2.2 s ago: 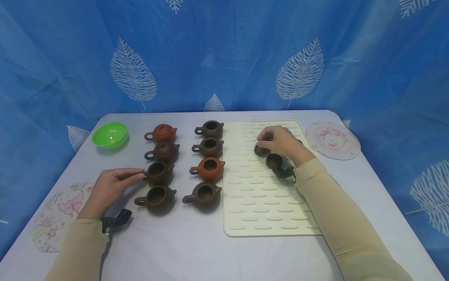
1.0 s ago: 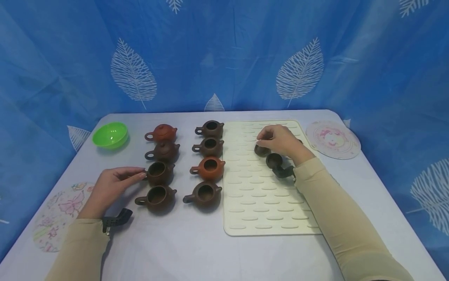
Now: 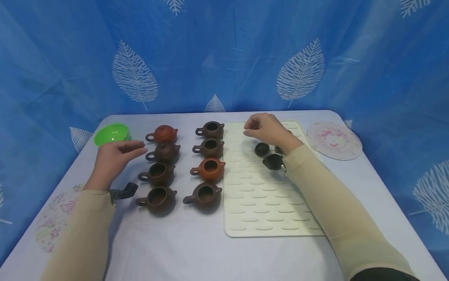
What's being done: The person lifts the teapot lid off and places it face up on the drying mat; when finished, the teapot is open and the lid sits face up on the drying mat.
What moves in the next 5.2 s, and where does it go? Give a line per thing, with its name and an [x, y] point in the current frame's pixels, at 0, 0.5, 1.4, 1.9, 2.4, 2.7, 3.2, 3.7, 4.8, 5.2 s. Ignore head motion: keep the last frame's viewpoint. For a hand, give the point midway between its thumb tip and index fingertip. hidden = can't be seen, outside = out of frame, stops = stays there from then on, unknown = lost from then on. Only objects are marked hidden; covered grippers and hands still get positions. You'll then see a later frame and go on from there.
dark brown teapot lid: [163, 148] [163, 148] [163, 149] [163, 150] [162, 149] [161, 149] [159, 147] [162, 143] [208, 126] [237, 123]
left hand: [145, 147] [151, 153] [152, 156] stops
right hand: [247, 131] [206, 126] [165, 146] [157, 148] [159, 147] [158, 147] [156, 143] [159, 139] [207, 126] [234, 124]

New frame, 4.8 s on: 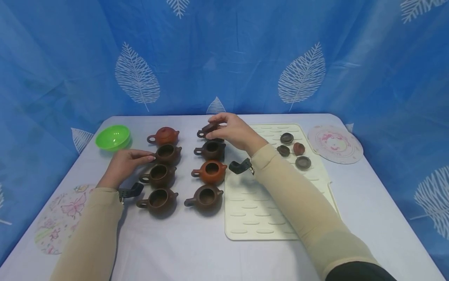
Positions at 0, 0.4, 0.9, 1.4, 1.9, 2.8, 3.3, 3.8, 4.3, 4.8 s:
dark brown teapot lid: [210, 128] [239, 126] [256, 131] [262, 136] stops
right hand: [209, 128] [236, 127] [253, 129] [260, 136] [260, 136] [261, 129] [264, 124] [263, 123] [256, 122] [246, 121]

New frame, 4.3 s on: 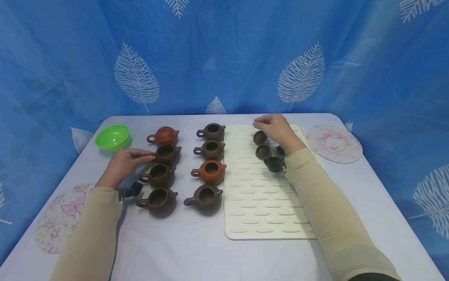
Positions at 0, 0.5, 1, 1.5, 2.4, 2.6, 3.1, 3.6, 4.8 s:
red clay teapot lid: [164, 130] [164, 130] [164, 130] [164, 130] [164, 131] [164, 131] [163, 132] [160, 127] [200, 115]
left hand: [152, 158] [153, 157] [149, 149] [146, 135] [151, 135] stops
right hand: [256, 121] [246, 121] [235, 121] [212, 117] [157, 126] [158, 126] [161, 130] [158, 124] [197, 111]

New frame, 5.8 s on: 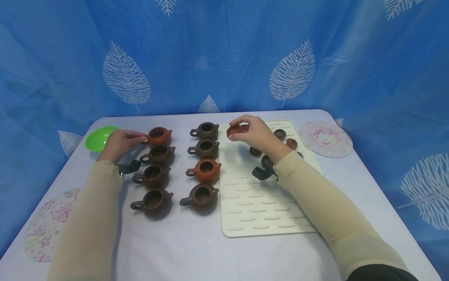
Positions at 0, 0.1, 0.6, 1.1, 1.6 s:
red clay teapot lid: [238, 130] [241, 135] [250, 163] stops
right hand: [231, 131] [234, 137] [248, 168] [248, 168] [252, 158]

